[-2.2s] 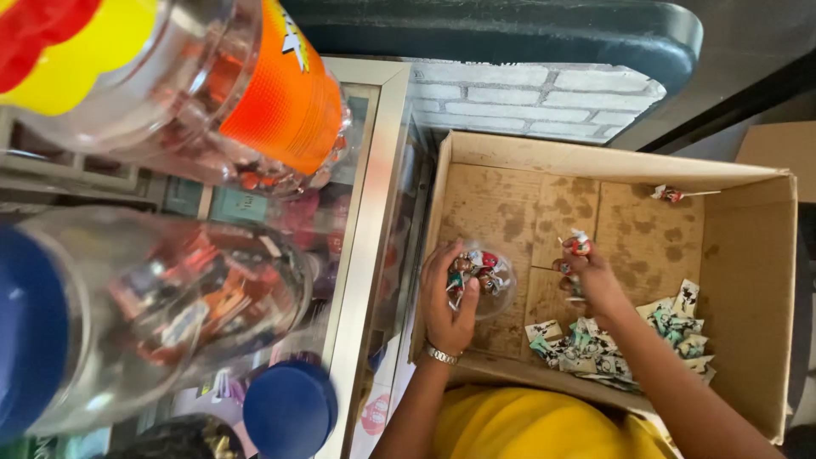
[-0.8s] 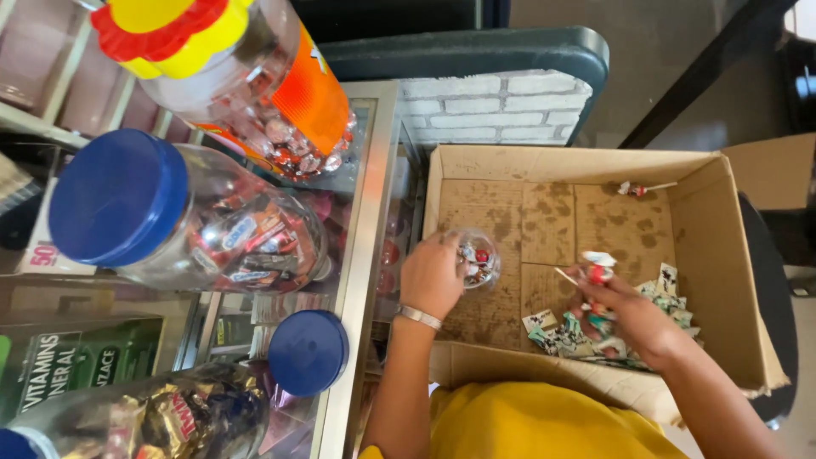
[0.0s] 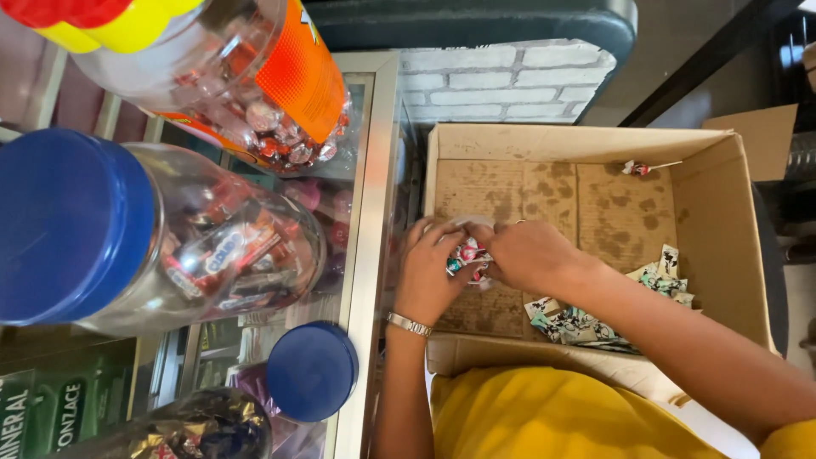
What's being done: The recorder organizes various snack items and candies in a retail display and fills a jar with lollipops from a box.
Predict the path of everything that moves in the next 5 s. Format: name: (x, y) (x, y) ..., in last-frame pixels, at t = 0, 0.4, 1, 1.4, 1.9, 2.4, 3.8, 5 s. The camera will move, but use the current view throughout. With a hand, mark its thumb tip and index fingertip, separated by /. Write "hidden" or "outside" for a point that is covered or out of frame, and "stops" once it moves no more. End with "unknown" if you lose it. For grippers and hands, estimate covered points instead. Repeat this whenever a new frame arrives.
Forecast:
small clear plastic lollipop jar: (469, 255) (474, 250) (471, 252) (472, 250) (474, 249) (490, 245) (472, 250) (471, 252)
bunch of wrapped lollipops: (474, 254) (500, 240) (539, 216) (542, 226) hidden hidden hidden hidden
single red-brown lollipop: (640, 168) (640, 168) (640, 168) (640, 168) (637, 171) (634, 174) (485, 242) hidden
left hand: (475, 264)/(463, 236) (475, 253)/(471, 237) (441, 274)/(445, 262) (461, 245)/(450, 228) (470, 250)/(458, 230) (528, 256)/(503, 206) (505, 264)/(444, 226) (505, 264)/(445, 229)
right hand: (487, 267)/(476, 224) (491, 259)/(469, 201) (519, 238)/(511, 185) (541, 246)/(527, 220) (600, 170)/(593, 160) (638, 196)/(651, 171) (502, 258)/(504, 250) (539, 308)/(518, 295)

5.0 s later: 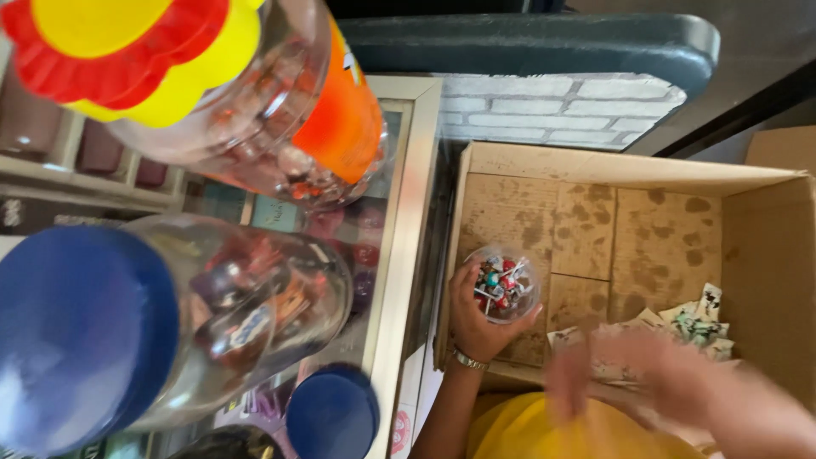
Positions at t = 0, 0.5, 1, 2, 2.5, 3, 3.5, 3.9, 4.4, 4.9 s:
small clear plastic lollipop jar: (500, 286) (508, 277) (509, 260) (508, 179) (501, 201) (501, 201) (503, 207) (505, 213) (507, 194) (507, 195)
small blue jar lid: (331, 414) (331, 414) (331, 414) (331, 414) (331, 414) (325, 417) (455, 288) (525, 170) (515, 170) (509, 172)
left hand: (537, 304)/(477, 267) (542, 297)/(480, 258) (540, 293)/(472, 229) (529, 201)/(475, 151) (506, 317)/(472, 283) outside outside/(480, 436) (524, 271)/(472, 217) (537, 210)/(479, 162) (542, 208)/(482, 162)

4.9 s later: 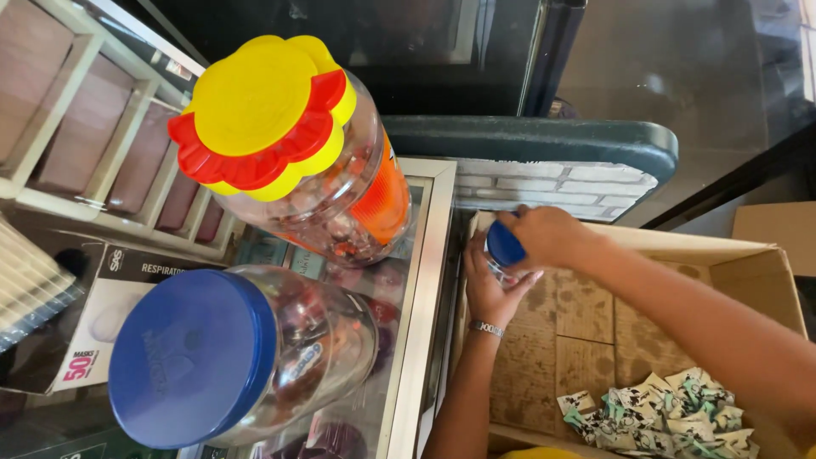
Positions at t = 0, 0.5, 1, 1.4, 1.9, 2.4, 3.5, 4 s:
small clear plastic lollipop jar: (506, 261) (503, 263) (506, 263) (508, 263) (500, 262) hidden outside hidden
left hand: (538, 274)/(484, 233) (532, 272)/(483, 232) (527, 269)/(478, 232) (537, 275)/(480, 232) (531, 281)/(480, 233) (517, 272)/(481, 236) outside unknown
right hand: (514, 275)/(502, 224) (499, 294)/(494, 258) (475, 239)/(513, 208) (502, 246)/(542, 278) (494, 281)/(478, 243) (482, 241)/(521, 203) outside unknown

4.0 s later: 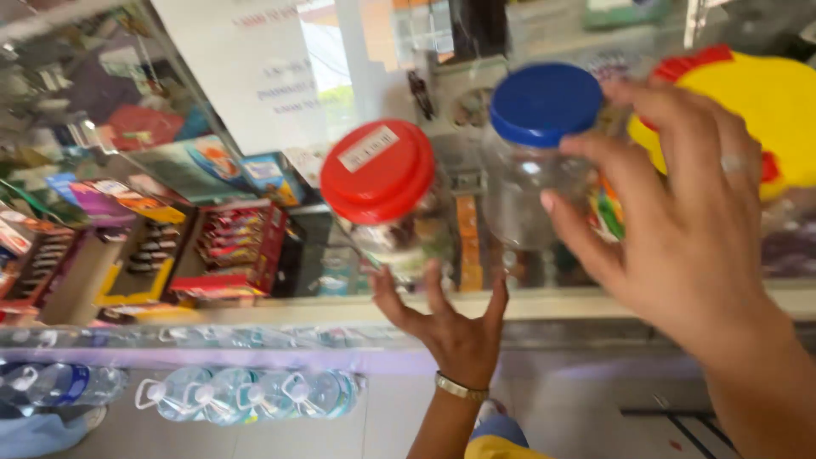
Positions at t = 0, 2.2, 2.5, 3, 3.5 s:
large empty clear jar: (538, 185) (760, 382) (650, 358) (532, 343) hidden
blue lid of the large empty jar: (546, 103) (791, 308) (606, 273) (479, 249) hidden
flower-lid jar of lollipops: (727, 147) (602, 168) (522, 180) (365, 199) (367, 184)
teal-lid tub topped with lollipops: (763, 171) (763, 171) (763, 171) (763, 171) (784, 171)
left hand: (495, 273)/(429, 260) (595, 248)/(512, 192) (457, 261)/(421, 233) (420, 258)/(326, 243) (739, 238)/(683, 161)
right hand: (561, 202)/(587, 157) outside/(790, 249) (614, 302)/(584, 220) (488, 269)/(459, 219) unknown

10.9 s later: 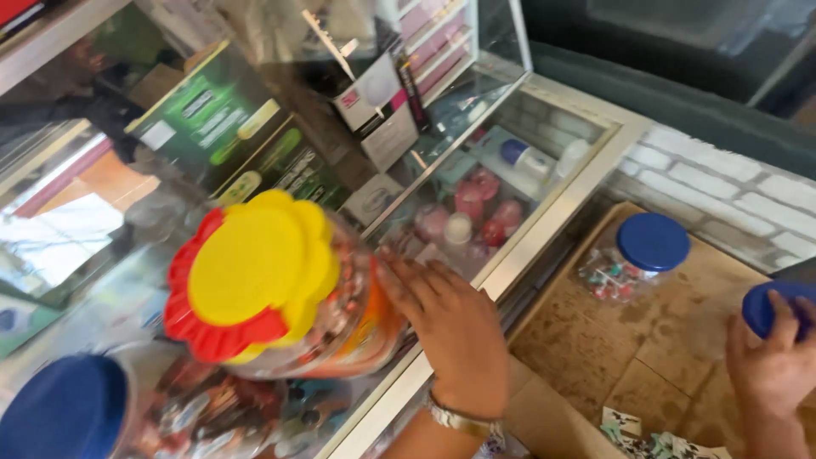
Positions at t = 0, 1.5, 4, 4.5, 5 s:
small clear plastic lollipop jar: (625, 265) hidden (368, 225) stops
large empty clear jar: (733, 329) hidden (674, 384) (608, 373) (599, 410)
flower-lid candy jar with orange label: (291, 291) (245, 320) stops
left hand: (464, 286)/(425, 259) (574, 271)/(447, 166) (588, 442)/(610, 419) (472, 375)/(481, 320) (485, 353)/(542, 363)

